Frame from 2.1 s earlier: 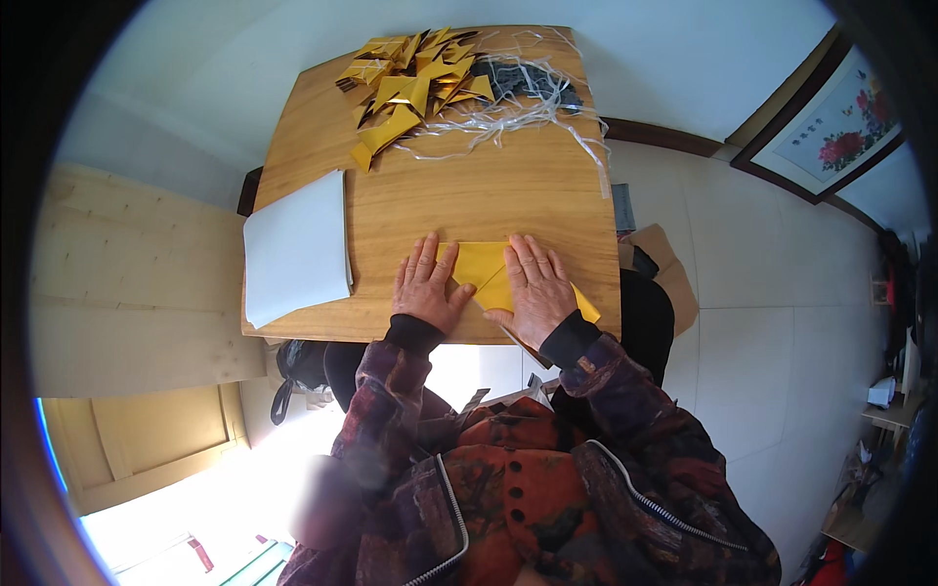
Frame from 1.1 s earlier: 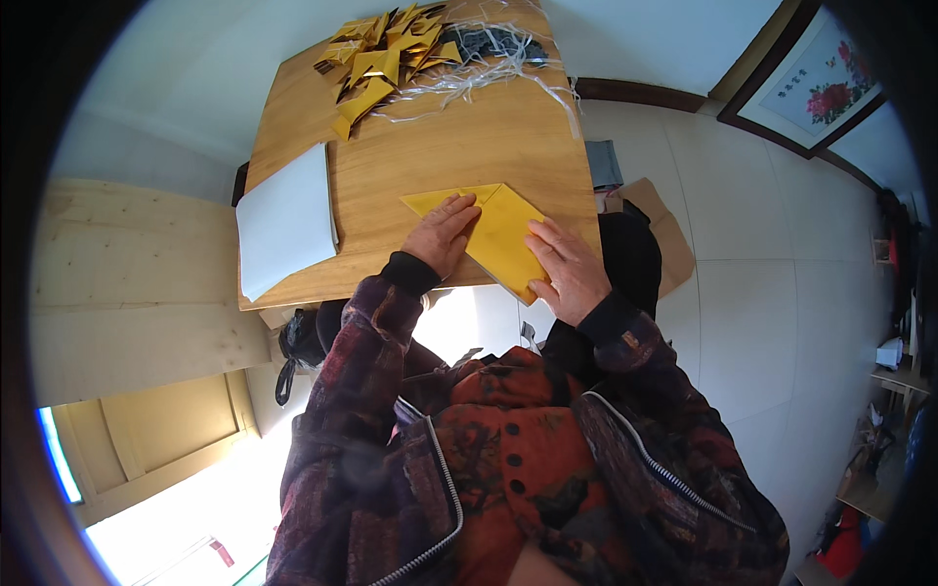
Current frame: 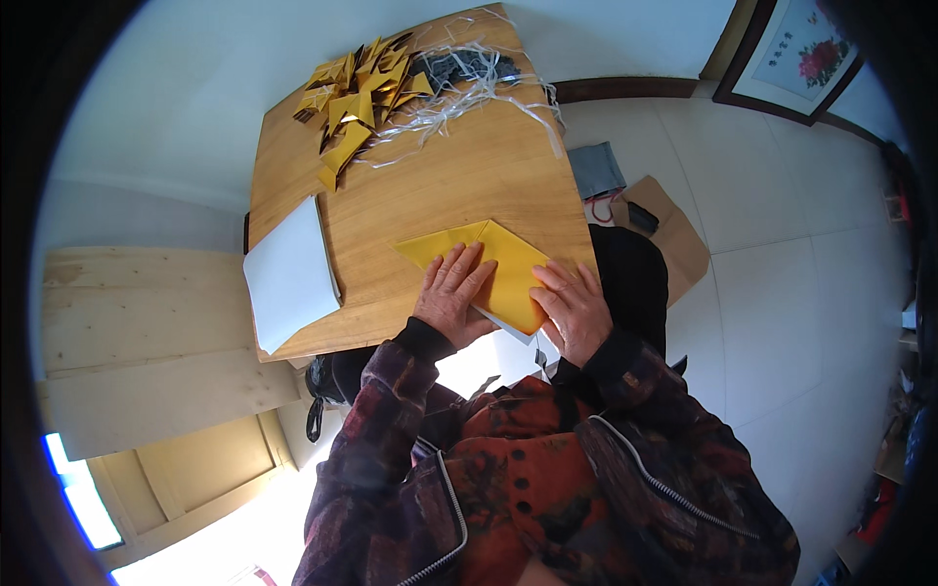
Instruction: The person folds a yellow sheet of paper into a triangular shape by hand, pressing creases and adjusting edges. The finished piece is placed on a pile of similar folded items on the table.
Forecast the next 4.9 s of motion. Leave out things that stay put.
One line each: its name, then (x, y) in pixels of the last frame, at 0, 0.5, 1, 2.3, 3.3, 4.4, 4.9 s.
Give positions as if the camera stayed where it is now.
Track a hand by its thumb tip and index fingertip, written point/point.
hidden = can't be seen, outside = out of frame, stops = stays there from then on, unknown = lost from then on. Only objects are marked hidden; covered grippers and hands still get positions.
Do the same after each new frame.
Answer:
left hand: (498, 325)/(494, 261) (480, 287)/(464, 236) (495, 338)/(500, 283) (481, 294)/(473, 296) (479, 296)/(473, 298) (481, 288)/(473, 293) (473, 284)/(471, 276)
right hand: (543, 320)/(536, 292) (546, 322)/(535, 291) (545, 323)/(535, 290) (558, 297)/(567, 280) (510, 346)/(509, 291) (518, 327)/(515, 287) (518, 315)/(512, 282)

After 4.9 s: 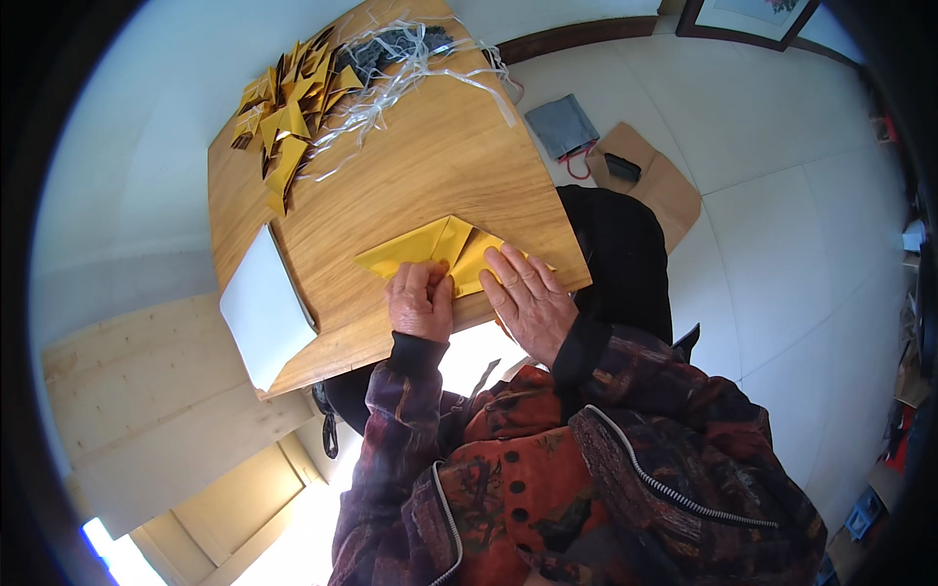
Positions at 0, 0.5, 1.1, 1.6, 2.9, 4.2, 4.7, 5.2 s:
gold paper sheet: (456, 253) (449, 252) (455, 249) (457, 247) (450, 251) (460, 248) (435, 260) (461, 285)
left hand: (448, 281)/(443, 275) (453, 314)/(458, 285) (456, 337)/(461, 280) (453, 330)/(463, 278) (451, 281)/(435, 246) (410, 247)/(410, 220) (382, 280)/(382, 276) (440, 331)/(439, 321)
right hand: (502, 307)/(488, 274) (505, 303)/(474, 274) (533, 292)/(501, 266) (586, 289)/(565, 248) (476, 278)/(477, 231) (504, 259)/(494, 213) (488, 244)/(480, 230) (512, 288)/(482, 258)

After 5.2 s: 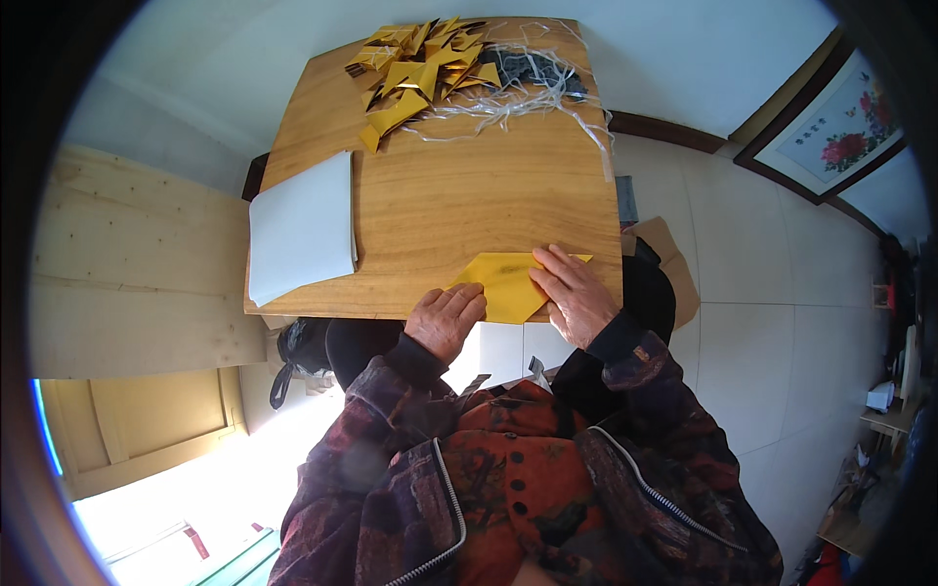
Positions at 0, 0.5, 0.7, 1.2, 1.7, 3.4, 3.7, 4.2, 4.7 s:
gold paper sheet: (509, 286) (509, 274) (508, 274) (506, 277) (506, 278) (507, 272) stops
left hand: (474, 318)/(477, 308) (474, 275)/(480, 265) (474, 273)/(481, 260) (475, 270)/(481, 259) (475, 273)/(481, 258) (488, 279)/(488, 264) (486, 279)/(485, 267) (496, 295)/(482, 267) (517, 330)/(489, 257)
right hand: (546, 307)/(535, 272) (542, 319)/(532, 268) (543, 321)/(528, 274) (541, 326)/(533, 275) (538, 329)/(534, 274) (526, 318)/(525, 268) (524, 310)/(524, 264) unknown

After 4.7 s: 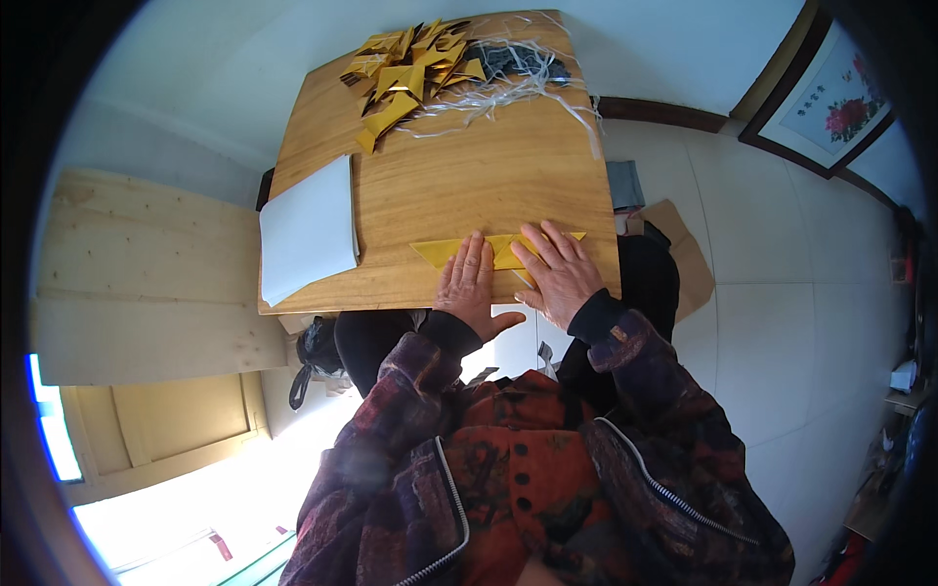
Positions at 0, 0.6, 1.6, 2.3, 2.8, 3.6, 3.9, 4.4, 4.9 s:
gold paper sheet: (501, 252) (502, 254) (501, 252) (498, 252) (506, 263) (514, 266) stops
left hand: (520, 316)/(487, 244) (516, 321)/(513, 254) (521, 319)/(515, 259) (505, 317)/(481, 257) (499, 290)/(496, 256) (508, 286)/(511, 257) (508, 285)/(511, 254) (503, 288)/(512, 250) (502, 293)/(511, 251)
right hand: (520, 295)/(519, 245) (520, 311)/(522, 257) (508, 301)/(513, 243) (509, 297)/(513, 242) (528, 322)/(527, 273) (550, 315)/(534, 290) (548, 312)/(532, 291) stops

